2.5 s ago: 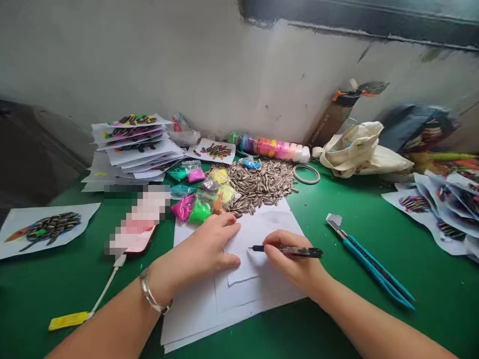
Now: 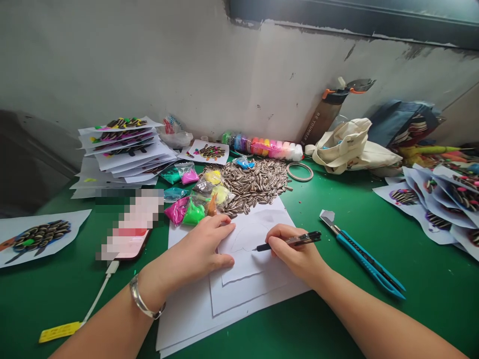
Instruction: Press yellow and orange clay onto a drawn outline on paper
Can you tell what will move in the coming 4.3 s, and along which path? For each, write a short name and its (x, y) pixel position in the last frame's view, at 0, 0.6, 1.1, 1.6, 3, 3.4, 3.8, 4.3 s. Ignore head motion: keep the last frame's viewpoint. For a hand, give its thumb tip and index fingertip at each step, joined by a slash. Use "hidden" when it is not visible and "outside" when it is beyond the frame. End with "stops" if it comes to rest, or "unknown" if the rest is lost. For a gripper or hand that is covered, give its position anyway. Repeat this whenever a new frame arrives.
black pen: (289, 242) (288, 242) (292, 238) (289, 241) (299, 231) stops
left hand: (233, 259)/(238, 240) (234, 257)/(241, 231) stops
right hand: (272, 240)/(271, 250) (273, 240)/(273, 252) (276, 237)/(277, 250) (274, 241)/(275, 251) (283, 230)/(283, 241) (281, 232)/(284, 243) (281, 232)/(282, 243) (285, 236)/(284, 245)

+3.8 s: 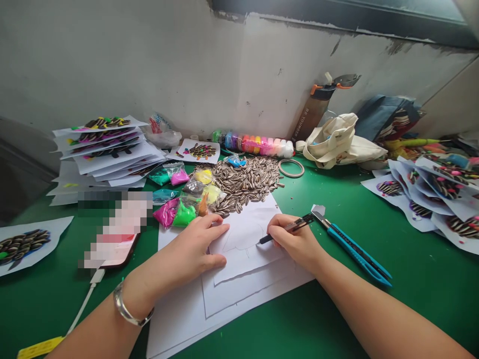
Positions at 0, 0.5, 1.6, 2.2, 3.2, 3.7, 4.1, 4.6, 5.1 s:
left hand: (225, 256)/(232, 233) (226, 256)/(232, 234) (225, 256)/(232, 234) (224, 257)/(231, 234) (215, 241)/(226, 228) (197, 216)/(207, 215) (206, 206)/(201, 195) (184, 200)/(185, 191) (178, 203)/(188, 197)
right hand: (273, 230)/(274, 241) (276, 234)/(276, 243) (275, 227)/(276, 238) (275, 228)/(276, 238) (295, 219)/(270, 204) (289, 211)/(274, 202) (284, 208)/(275, 203) (283, 209)/(274, 206) (244, 192)/(237, 196)

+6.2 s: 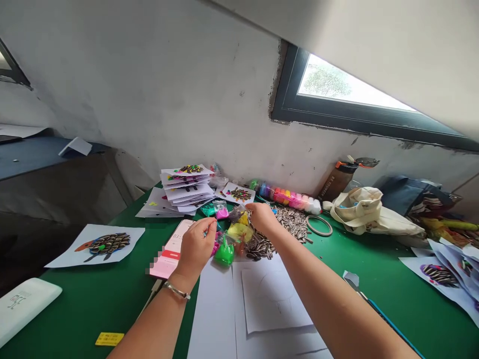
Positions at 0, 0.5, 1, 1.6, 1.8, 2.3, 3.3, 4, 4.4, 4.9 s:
small bag of yellow clay: (242, 216) (243, 207) (260, 252) (273, 274) (270, 267) (273, 262) (279, 266) (276, 267) (277, 268) (271, 282)
left hand: (214, 222)/(217, 221) (217, 224)/(222, 222) (265, 247)/(263, 244) (280, 262)/(274, 272) (275, 257)/(270, 260) (278, 255)/(269, 248) (283, 264)/(282, 272) (284, 267)/(275, 271) (286, 267)/(281, 267) (290, 276)/(276, 285)
right hand: (251, 215)/(243, 210) (248, 207)/(240, 198) (264, 251)/(258, 220) (289, 253)/(283, 267) (304, 249)/(283, 264) (274, 279)/(274, 265) (284, 270)/(280, 274) (282, 268)/(278, 279) (283, 269)/(280, 278) (287, 283)/(281, 267)

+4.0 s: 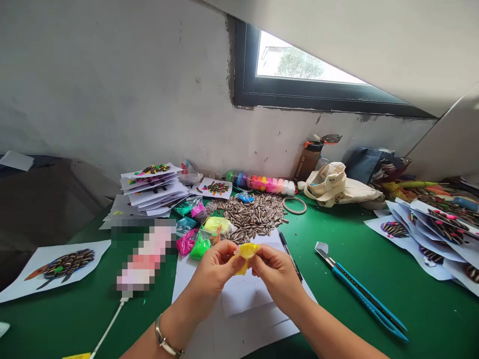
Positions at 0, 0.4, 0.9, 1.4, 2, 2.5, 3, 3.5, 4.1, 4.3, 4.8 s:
small bag of yellow clay: (246, 255) (246, 257) (242, 271) (243, 275) (239, 269) (240, 265) (239, 267) (239, 269) (237, 268) (237, 270) (233, 267)
left hand: (247, 254)/(243, 260) (248, 255)/(249, 254) (253, 262)/(245, 272) (259, 266)/(251, 275) (252, 259)/(244, 270) (251, 257)/(245, 266) (253, 259)/(246, 268) (252, 256)/(247, 266) (245, 250)/(242, 262) (247, 252)/(243, 264) (242, 249)/(238, 260)
right hand: (248, 255)/(246, 266) (247, 256)/(248, 266) (255, 269)/(247, 255) (257, 275)/(254, 271) (247, 261)/(249, 261) (246, 263)/(249, 261) (250, 267)/(250, 262) (253, 268)/(257, 268) (248, 276)/(243, 262) (250, 274)/(247, 268) (248, 273)/(240, 264)

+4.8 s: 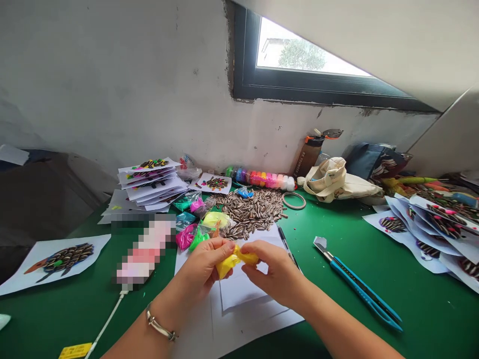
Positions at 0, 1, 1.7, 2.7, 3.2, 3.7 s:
small bag of yellow clay: (231, 260) (224, 250) (229, 252) (195, 216) (211, 218) (211, 217)
small piece of yellow clay: (249, 258) (261, 252) (262, 248) (269, 246) (271, 247) hidden
left hand: (240, 243)/(236, 253) (234, 234)/(228, 240) (237, 239)/(235, 245) (203, 219)/(192, 208) (210, 224)/(204, 205) (233, 233)/(240, 228)
right hand: (246, 267)/(238, 258) (249, 261)/(262, 260) (249, 249)/(248, 244) (263, 232)/(259, 232) (263, 226)/(266, 236) (263, 233)/(256, 220)

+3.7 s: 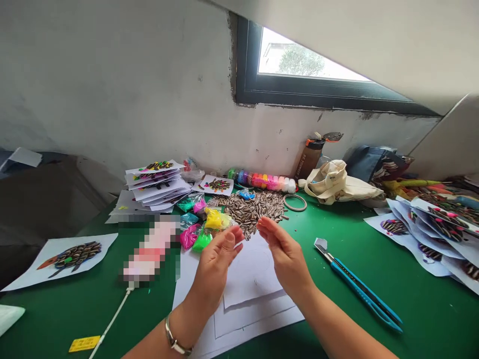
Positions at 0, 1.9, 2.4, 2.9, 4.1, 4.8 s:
left hand: (235, 232)/(241, 228) (221, 225)/(262, 232) (219, 221)/(256, 217) (217, 221)/(252, 218) unknown
right hand: (264, 233)/(258, 221) (223, 248)/(235, 207) (229, 240)/(236, 206) (235, 235)/(240, 205) (212, 261)/(223, 214) (192, 312)/(197, 240)

